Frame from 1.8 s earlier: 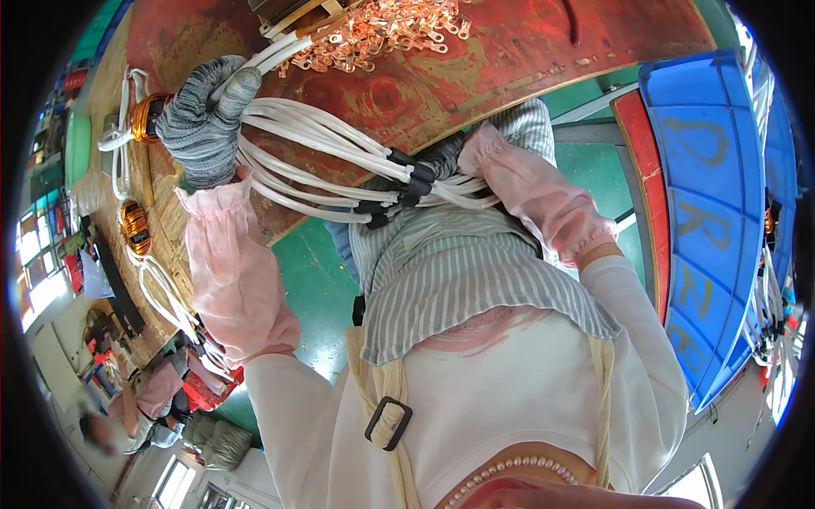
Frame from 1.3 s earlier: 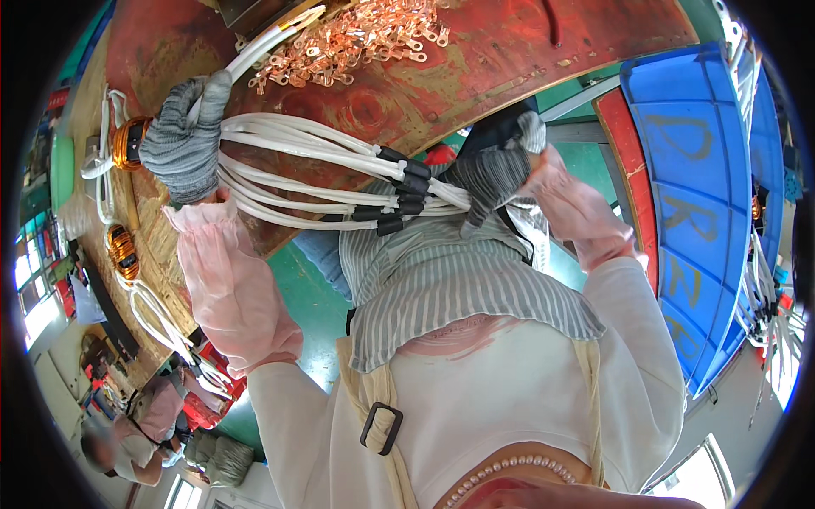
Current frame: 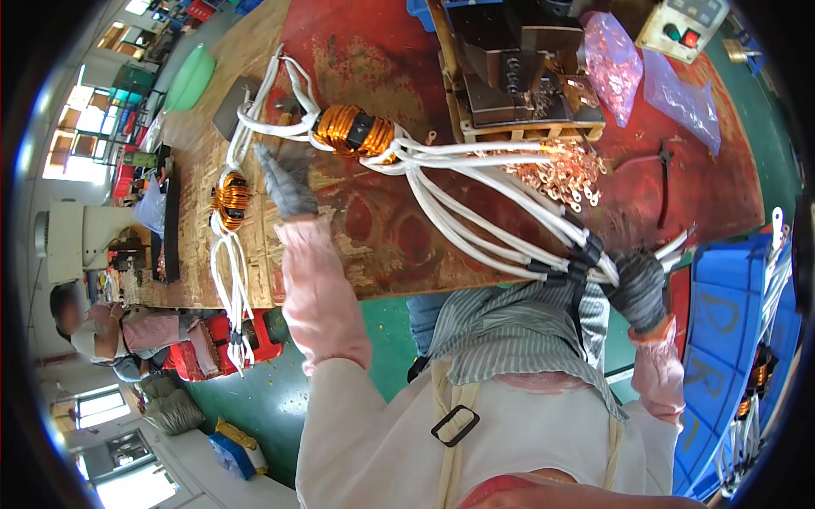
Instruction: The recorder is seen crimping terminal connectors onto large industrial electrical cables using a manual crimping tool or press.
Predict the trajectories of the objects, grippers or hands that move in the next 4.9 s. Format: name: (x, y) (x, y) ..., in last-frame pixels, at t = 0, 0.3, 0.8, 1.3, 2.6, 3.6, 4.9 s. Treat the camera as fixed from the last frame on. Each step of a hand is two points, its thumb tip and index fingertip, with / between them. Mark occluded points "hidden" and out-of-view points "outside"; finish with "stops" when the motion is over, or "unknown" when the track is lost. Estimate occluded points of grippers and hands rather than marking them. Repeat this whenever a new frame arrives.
copper coil with white cables: (353, 132) (364, 133) (363, 138) (299, 150) (336, 134) (344, 130) (378, 196)
left hand: (267, 140)/(288, 134) (260, 96)/(295, 75) (262, 81)/(230, 53) (234, 160)/(236, 161) (425, 137)/(436, 111) (484, 131)/(501, 107) (455, 99)/(476, 79)
right hand: (607, 281)/(614, 270) (597, 311)/(597, 286) (599, 299)/(603, 276) (592, 252)/(584, 225) (594, 179)/(593, 164) (592, 149)/(590, 138) (694, 321)/(698, 317)

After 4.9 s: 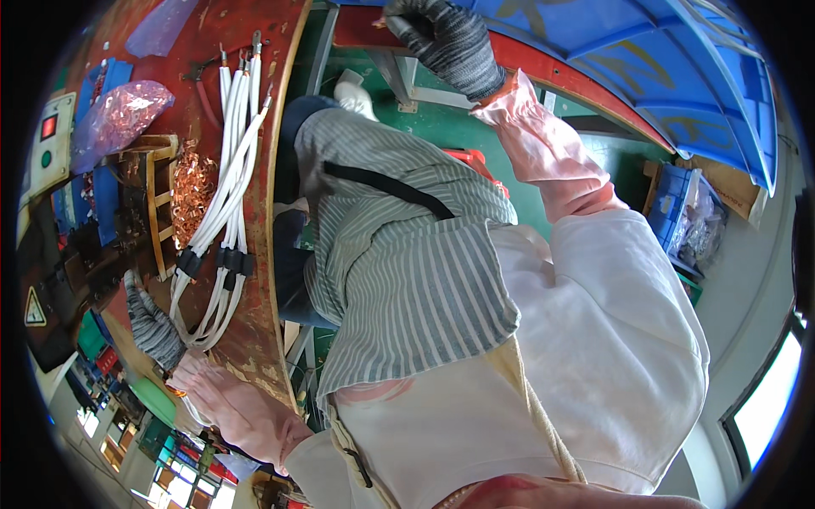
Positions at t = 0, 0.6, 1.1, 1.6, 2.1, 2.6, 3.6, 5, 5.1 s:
copper coil with white cables: (197, 363) (171, 373) (176, 387) (171, 384) (158, 370) (153, 369) (151, 375) (151, 365) (151, 362)
copper ring terminal: hidden hidden hidden hidden hidden hidden (138, 263) (135, 250) (135, 242)
left hand: (142, 294)/(129, 276) (150, 287)/(132, 274) (144, 296)/(123, 287) (166, 327)/(151, 326) (180, 311)/(167, 312) (168, 304)/(154, 299) (151, 295)/(141, 285) (150, 298)/(147, 290) (150, 294)/(149, 289)
right hand: (397, 18)/(395, 10) (404, 23)/(403, 13) (403, 14)/(401, 6) (405, 18)/(402, 10) (221, 208)/(214, 207) (191, 202)/(197, 211) (137, 258)/(137, 252) (133, 242)/(128, 230) (133, 236)/(130, 226)

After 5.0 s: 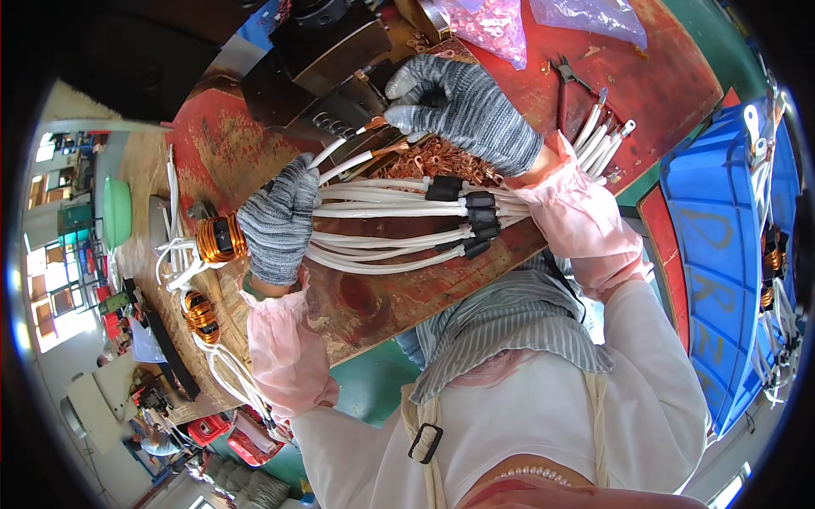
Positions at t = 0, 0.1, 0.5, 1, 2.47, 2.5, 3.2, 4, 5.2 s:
copper coil with white cables: (222, 239) (223, 235) (227, 231) (226, 233) (230, 235) (230, 237) (234, 226) (238, 271) (220, 251)
left hand: (309, 175)/(305, 158) (310, 170)/(304, 158) (303, 164)/(304, 160) (298, 168)/(302, 164) (320, 189)/(312, 170) (325, 187)/(317, 169) (363, 188)/(356, 171) (318, 175)/(315, 153) (370, 160)/(368, 137)
right hand: (394, 116)/(393, 95) (395, 110)/(396, 93) (387, 94)/(382, 89) (380, 100)/(382, 85) (399, 128)/(412, 128) (395, 133)/(410, 133) (420, 127)/(413, 134) (435, 151)/(435, 148) (407, 144)/(397, 133)

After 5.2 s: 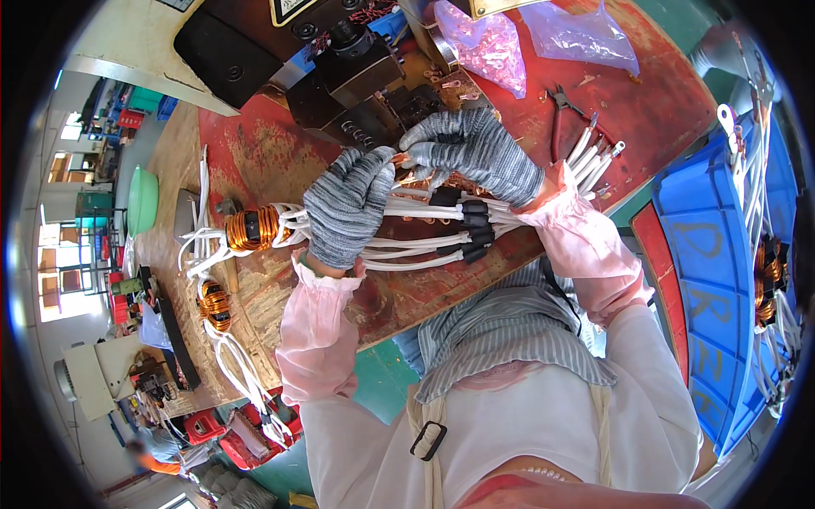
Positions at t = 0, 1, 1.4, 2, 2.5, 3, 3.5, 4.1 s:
copper ring terminal: (402, 158) (396, 131) (391, 127) hidden hidden hidden hidden hidden
left hand: (384, 168)/(384, 150) (335, 176)/(332, 160) (333, 176)/(327, 165) (333, 176)/(329, 165) (332, 176)/(326, 165) (338, 187)/(332, 170) (350, 203)/(335, 177) (314, 266)/(267, 223)
right hand: (415, 156)/(408, 147) (407, 120)/(407, 109) (399, 116)/(404, 105) (406, 100)/(418, 93) (426, 83)/(429, 76) (388, 158)/(395, 161) (506, 163)/(502, 123) (553, 209)/(542, 189)

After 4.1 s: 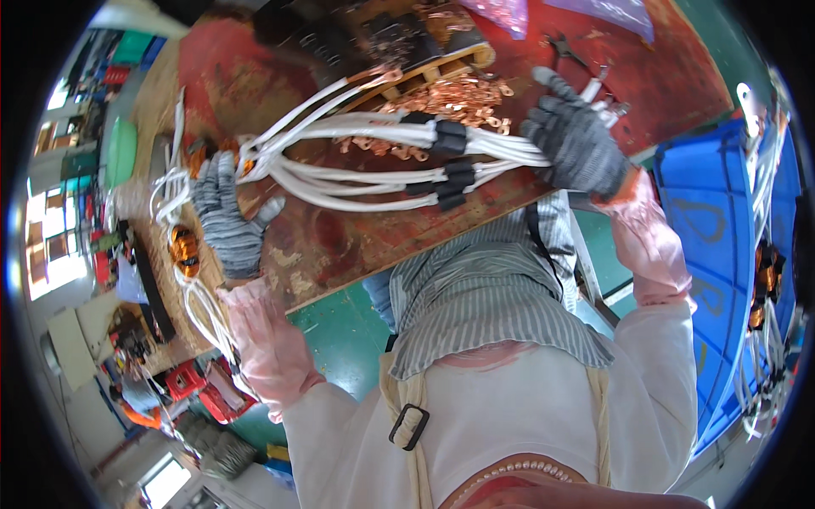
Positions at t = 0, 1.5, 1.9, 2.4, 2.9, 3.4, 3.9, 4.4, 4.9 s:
copper coil with white cables: (223, 159) (184, 252) (195, 260) (217, 270) (225, 278) (269, 357) (298, 441) (250, 234) (224, 206)
left hand: (278, 200)/(229, 154) (236, 280)/(233, 274) (256, 305)/(239, 293) (276, 327)/(255, 308) (319, 294)/(278, 301) (340, 316)/(312, 311) (255, 441)/(248, 450) (181, 234)/(180, 212) (236, 227)/(208, 164)
right hand: (544, 157)/(535, 133) (347, 385)/(338, 375) (249, 270)/(259, 256) (161, 206)/(173, 240) (128, 227)/(137, 247) (107, 374)/(119, 358) (616, 353)/(588, 299) (469, 186)/(454, 162) (417, 141)/(396, 130)

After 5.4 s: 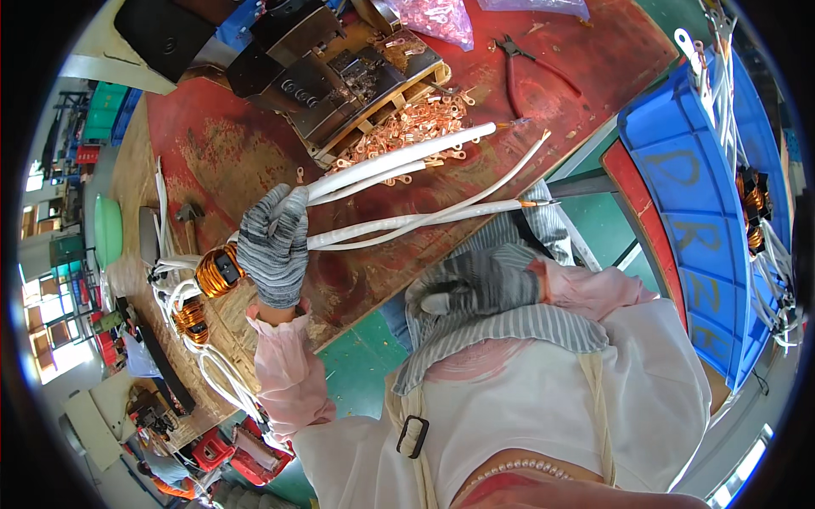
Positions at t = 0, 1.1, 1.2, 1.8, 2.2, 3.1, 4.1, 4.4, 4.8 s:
copper coil with white cables: (222, 270) (215, 257) (215, 257) (227, 236) (229, 234) (236, 230) (228, 243) (230, 259) (205, 258)
copper ring terminal: hidden hidden hidden hidden hidden (420, 104) (397, 125) (402, 112) (355, 125)
left hand: (300, 210)/(297, 189) (313, 223)/(289, 211) (317, 226)/(290, 199) (372, 151)/(368, 138) (393, 141)/(395, 122) (396, 126)/(391, 116) (371, 156)/(356, 129) (248, 284)/(214, 239) (207, 283)/(190, 248)
right hand: (436, 311)/(414, 298) (399, 167)/(404, 182) (393, 141)/(391, 126) (406, 133)/(409, 122) (436, 135)/(424, 128) (443, 105)/(428, 96) (416, 119)/(402, 115) (418, 104)/(405, 102) (366, 118)/(358, 112)

